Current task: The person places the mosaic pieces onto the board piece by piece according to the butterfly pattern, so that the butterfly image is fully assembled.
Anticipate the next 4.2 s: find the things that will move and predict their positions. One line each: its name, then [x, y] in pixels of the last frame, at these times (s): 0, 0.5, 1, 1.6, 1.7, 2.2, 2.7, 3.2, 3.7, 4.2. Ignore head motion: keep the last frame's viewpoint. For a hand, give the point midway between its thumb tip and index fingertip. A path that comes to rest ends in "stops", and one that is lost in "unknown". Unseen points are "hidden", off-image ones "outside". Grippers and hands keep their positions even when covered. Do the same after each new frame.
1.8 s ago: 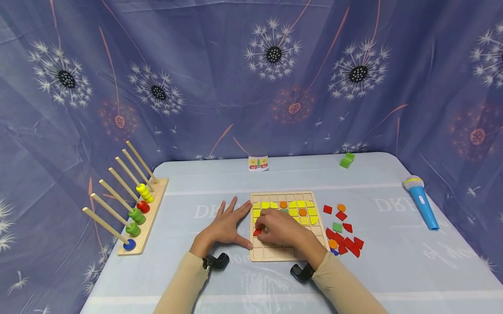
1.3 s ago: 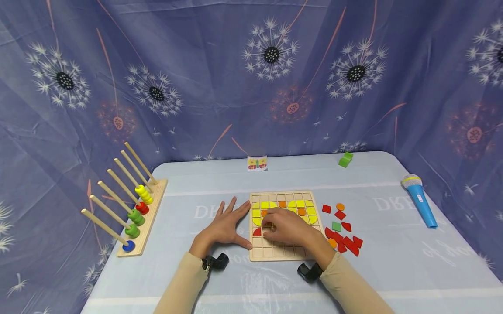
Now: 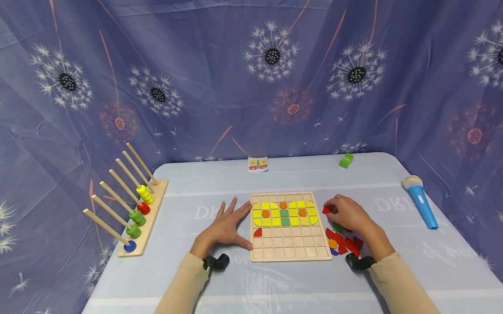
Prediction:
red square tile: [327, 210] [325, 208] [318, 210] [301, 216] [298, 217] [279, 225] [268, 231] stops
right hand: [328, 214] [327, 212] [318, 214] [301, 220] [298, 221] [279, 228] [268, 233] [271, 233] [302, 221] [337, 218]

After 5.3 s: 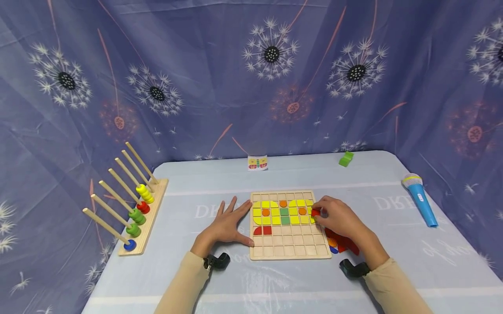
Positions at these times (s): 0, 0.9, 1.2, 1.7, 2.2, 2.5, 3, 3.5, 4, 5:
red square tile: [315, 213] [280, 227] [278, 228] stops
green square tile: [337, 226] [337, 226] [337, 226] [337, 226] [337, 226] [337, 226] [337, 226] [337, 223] [334, 219] [288, 229]
right hand: [314, 217] [278, 231] [275, 232] [275, 233] [294, 220] [315, 207] [338, 220] [339, 227] [337, 223] [290, 232]

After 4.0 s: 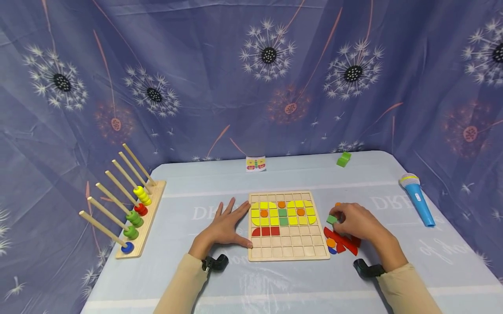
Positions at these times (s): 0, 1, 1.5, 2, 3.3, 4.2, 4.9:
green square tile: [332, 220] [286, 229] stops
red square tile: [336, 237] hidden hidden hidden [335, 233] [326, 226] [299, 229]
right hand: [335, 224] [288, 233] [290, 233] [318, 221] [335, 235] [326, 231] [299, 234]

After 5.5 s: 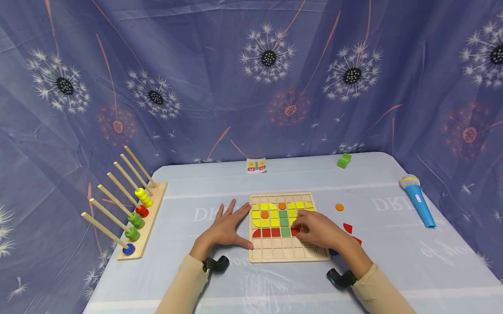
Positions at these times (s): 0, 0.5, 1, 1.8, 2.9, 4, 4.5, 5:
red square tile: [345, 243] [345, 243] [345, 243] [345, 243] [336, 229] [305, 231] stops
right hand: [296, 236] [322, 231] [342, 231] [336, 233] [336, 234] [305, 235] [314, 232] [327, 237]

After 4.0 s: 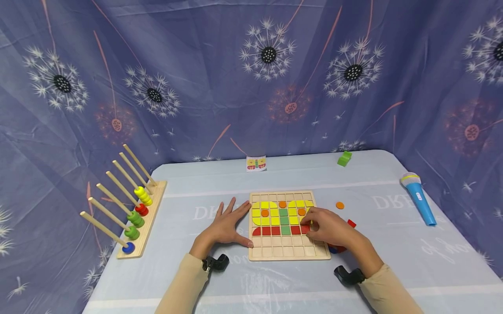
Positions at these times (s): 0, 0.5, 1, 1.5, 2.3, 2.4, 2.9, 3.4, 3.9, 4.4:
red quarter-circle tile: hidden hidden [328, 231] [329, 228] [326, 224] [323, 225] [316, 230] stops
right hand: [305, 233] [314, 231] [328, 235] [331, 234] [328, 231] [325, 231] [315, 236] [316, 235] [340, 222] [351, 229]

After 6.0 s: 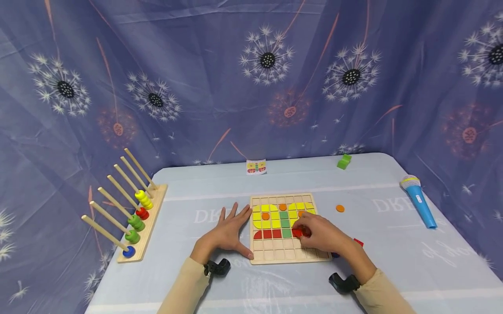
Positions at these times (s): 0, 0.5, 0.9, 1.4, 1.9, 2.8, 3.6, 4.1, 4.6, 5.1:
red quarter-circle tile: [297, 233] [272, 241] [260, 244] stops
orange round tile: [340, 208] [340, 208] [340, 208] [340, 208] [340, 208] [340, 208] [339, 210] [317, 213] [289, 224] [272, 238]
right hand: [299, 238] [274, 246] [260, 247] [257, 247] [267, 241] [340, 200] [339, 212] [317, 216] [290, 229] [271, 241]

